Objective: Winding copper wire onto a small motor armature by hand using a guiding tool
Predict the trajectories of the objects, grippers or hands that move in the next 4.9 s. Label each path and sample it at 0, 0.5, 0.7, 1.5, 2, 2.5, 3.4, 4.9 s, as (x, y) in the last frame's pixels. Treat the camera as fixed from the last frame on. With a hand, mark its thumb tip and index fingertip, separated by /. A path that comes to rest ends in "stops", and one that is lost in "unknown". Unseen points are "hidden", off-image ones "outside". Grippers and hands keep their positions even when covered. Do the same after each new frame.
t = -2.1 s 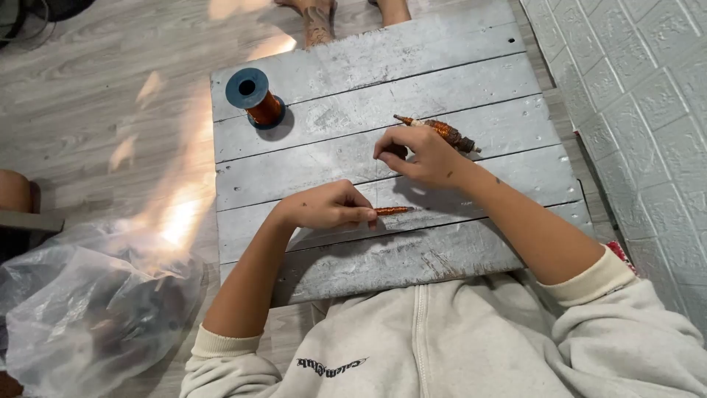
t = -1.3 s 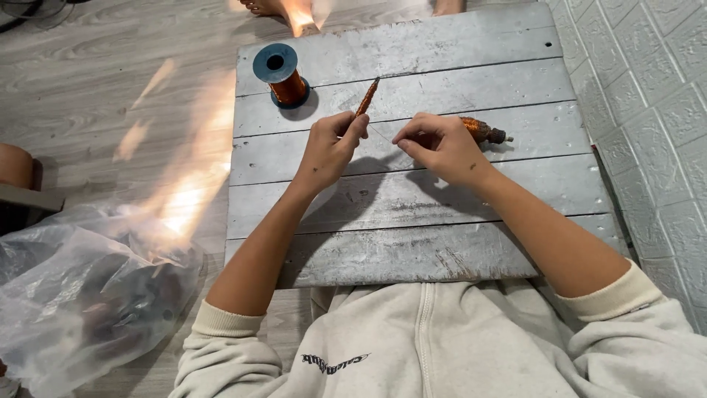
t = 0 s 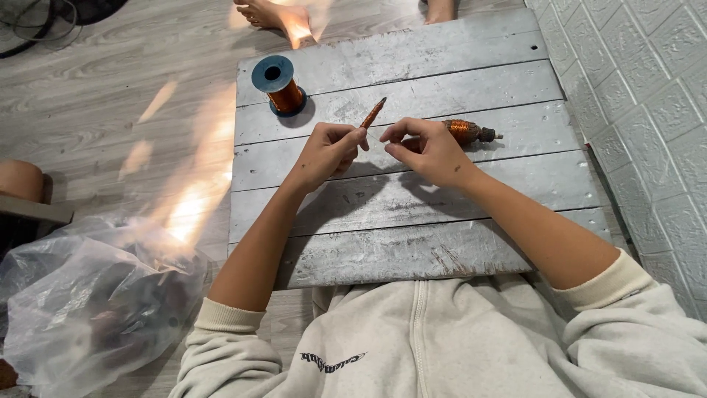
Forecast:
thin guiding tool wrapped in copper wire: (371, 116) (395, 167) (402, 191) (382, 139) (377, 115) (311, 79) (183, 74) (129, 95)
copper-wound motor armature: (461, 133) (461, 133) (461, 133) (461, 133) (461, 133) (461, 133) (465, 124) (455, 114)
left hand: (364, 129)/(366, 152) (385, 171)/(387, 189) (388, 195)/(389, 202) (373, 146)/(371, 150) (371, 128)/(371, 141) (314, 96)/(330, 104) (188, 89)/(215, 88) (135, 108)/(163, 100)
right hand: (388, 150)/(383, 141) (384, 165)/(384, 164) (387, 178)/(386, 176) (392, 161)/(389, 155) (386, 166)/(379, 163) (436, 135)/(427, 116) (456, 139)/(443, 121) (445, 122)/(434, 92)

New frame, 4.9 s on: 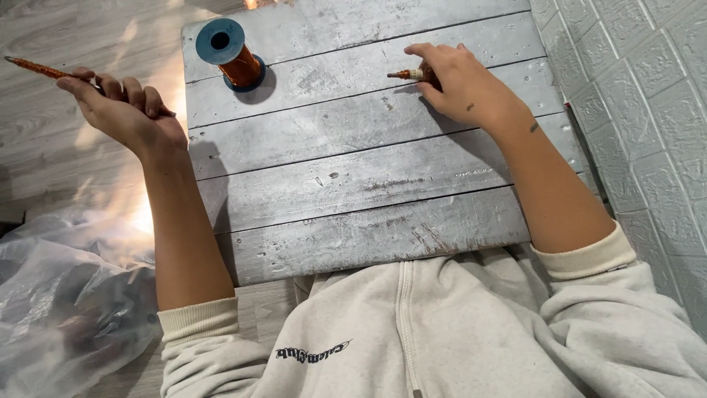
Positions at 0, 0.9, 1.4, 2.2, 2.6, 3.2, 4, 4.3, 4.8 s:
thin guiding tool wrapped in copper wire: (46, 71) hidden hidden (310, 47) (319, 50) (312, 42) (309, 19) (312, 16) (323, 17)
copper-wound motor armature: (434, 75) (439, 69) (443, 67) (455, 52) stops
left hand: (56, 86)/(92, 74) (4, 132)/(38, 130) outside (301, 62)/(293, 73) (310, 61)/(305, 71) (304, 50)/(292, 59) (300, 32)/(298, 45) (302, 30)/(301, 40) (312, 29)/(308, 38)
right hand: (423, 85)/(410, 50) (425, 72)/(437, 38) (430, 74)/(441, 40) outside outside outside outside outside outside

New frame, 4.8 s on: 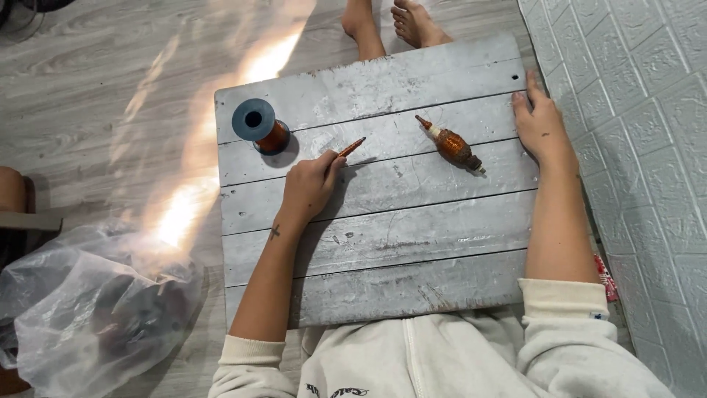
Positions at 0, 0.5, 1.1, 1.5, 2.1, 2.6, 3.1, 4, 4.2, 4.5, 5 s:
thin guiding tool wrapped in copper wire: (348, 150) (340, 151) (375, 170) (378, 206) (355, 165) (359, 163) (354, 159) (388, 208) (389, 211) (372, 176) (384, 219)
left hand: (340, 161)/(336, 163) (335, 157)/(337, 163) (367, 177)/(368, 181) (366, 211)/(356, 228) (344, 181)/(347, 189) (346, 173)/(344, 169) (339, 167)/(335, 163) (376, 209)/(370, 205) (370, 215)/(370, 208) (359, 186)/(359, 182) (372, 220)/(365, 240)
right hand: (518, 98)/(528, 75) (508, 106)/(527, 75) (365, 196)/(353, 165) (387, 203)/(380, 205) (372, 192)/(364, 186) (378, 189)/(368, 187) (370, 198)/(355, 188) (388, 183)/(388, 183) (384, 190)/(385, 188) (377, 197)/(378, 198) (382, 211)/(381, 212)

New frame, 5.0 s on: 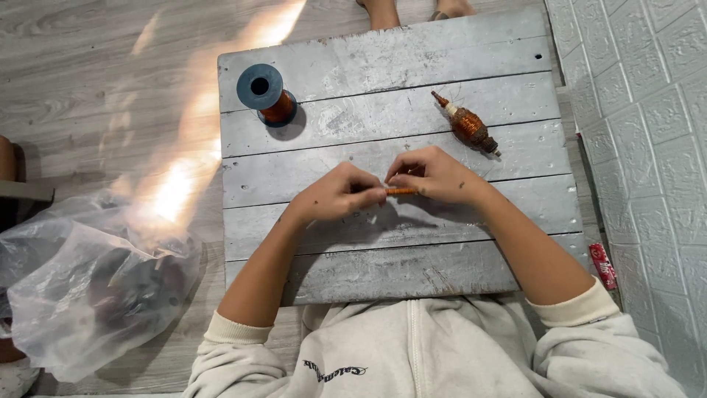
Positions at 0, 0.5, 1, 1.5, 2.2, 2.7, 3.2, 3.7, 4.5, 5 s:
thin guiding tool wrapped in copper wire: (398, 191) (385, 158) (388, 179) (375, 138) (362, 134) (397, 209) (357, 136) (393, 225) (372, 140) (399, 163)
left hand: (385, 191)/(376, 213) (371, 166)/(372, 178) (378, 185)/(378, 201) (364, 150)/(368, 159) (356, 144)/(361, 161) (385, 212)/(374, 221) (349, 146)/(352, 161) (378, 223)/(374, 233) (362, 153)/(368, 168) (383, 177)/(389, 192)
right hand: (395, 181)/(393, 183) (390, 177)/(388, 172) (390, 171)/(389, 174) (383, 163)/(378, 160) (384, 160)/(381, 153) (383, 176)/(385, 180) (387, 167)/(383, 166) (384, 172)/(384, 173) (391, 166)/(382, 168) (394, 175)/(389, 172)

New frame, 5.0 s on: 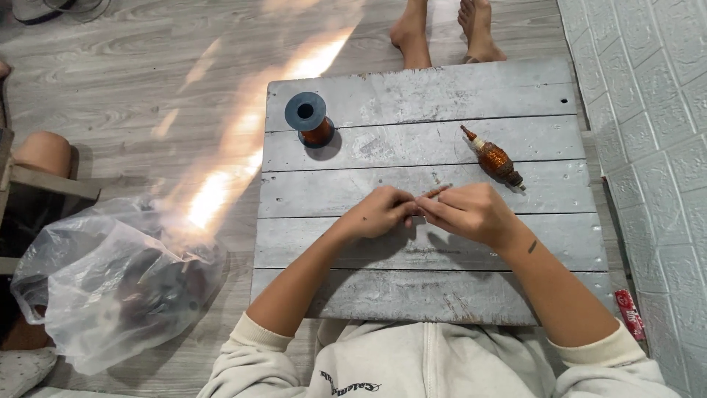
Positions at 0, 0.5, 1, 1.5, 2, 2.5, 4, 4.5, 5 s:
thin guiding tool wrapped in copper wire: (430, 195) (416, 224) (411, 172) (411, 164) (408, 160) (414, 168) (428, 214) (415, 209) (413, 177)
left hand: (413, 206)/(417, 221) (403, 225)/(401, 240) (400, 182)/(403, 197) (400, 175)/(400, 192) (399, 173)/(401, 189) (403, 178)/(401, 197) (415, 216)/(399, 235) (408, 210)/(406, 224) (402, 184)/(400, 205)
right hand: (425, 204)/(421, 201) (418, 195)/(415, 197) (420, 197)/(418, 193) (423, 200)/(413, 193) (425, 199)/(410, 191) (425, 206)/(413, 196) (419, 202)/(419, 202) (418, 206)/(418, 205) (420, 200)/(414, 198)

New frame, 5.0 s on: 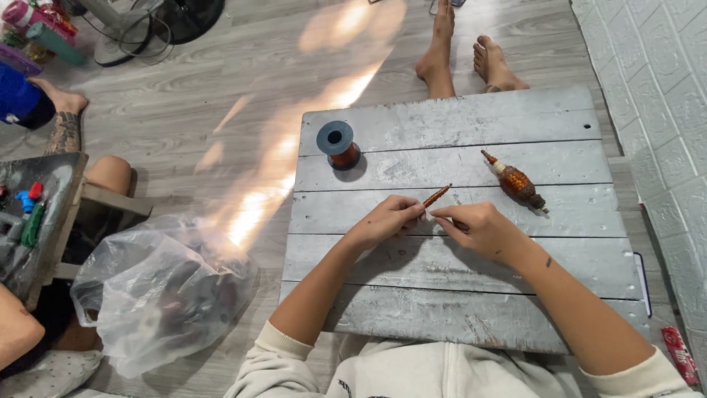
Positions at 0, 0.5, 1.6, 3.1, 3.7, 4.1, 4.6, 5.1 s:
thin guiding tool wrapped in copper wire: (433, 198) (440, 232) (426, 194) (430, 194) (435, 251) (424, 224) (424, 194) (424, 202)
left hand: (423, 205)/(421, 225) (426, 233)/(415, 251) (416, 199)/(413, 219) (422, 197)/(414, 220) (423, 252)/(410, 266) (419, 227)/(418, 236) (415, 199)/(411, 221) (413, 205)/(404, 228)
right hand: (440, 220)/(434, 218) (439, 221)/(436, 219) (435, 222)/(425, 217) (436, 217)/(430, 210) (426, 228)/(427, 230) (425, 227)/(425, 224) (429, 221)/(421, 214) (441, 219)/(430, 218)

